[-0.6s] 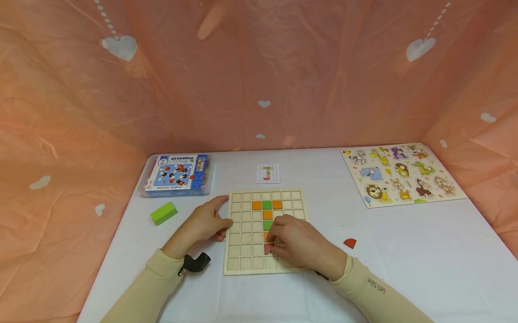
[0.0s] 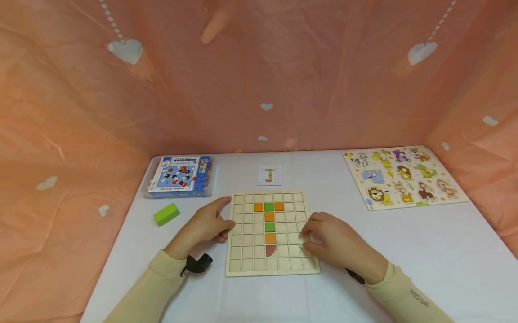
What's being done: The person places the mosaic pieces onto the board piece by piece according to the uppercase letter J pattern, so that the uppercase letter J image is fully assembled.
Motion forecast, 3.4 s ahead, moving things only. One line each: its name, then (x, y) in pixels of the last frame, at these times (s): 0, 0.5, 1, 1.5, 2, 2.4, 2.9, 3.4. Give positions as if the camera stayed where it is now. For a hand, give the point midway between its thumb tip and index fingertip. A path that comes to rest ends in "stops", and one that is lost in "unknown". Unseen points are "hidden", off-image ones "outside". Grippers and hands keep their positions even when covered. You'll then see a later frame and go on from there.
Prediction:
red quarter-circle mosaic piece: (351, 245) (351, 245) (351, 244) (343, 243) (338, 242) (296, 237) hidden hidden
right hand: (302, 242) (344, 252) (352, 254) (339, 250) (334, 246) (295, 241) (262, 250) (259, 253)

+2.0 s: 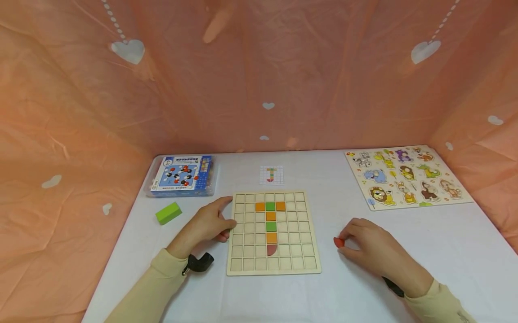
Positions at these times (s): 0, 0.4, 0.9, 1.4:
red quarter-circle mosaic piece: (339, 242) (297, 237) hidden hidden
right hand: (335, 246) (296, 241) (263, 250) (260, 252)

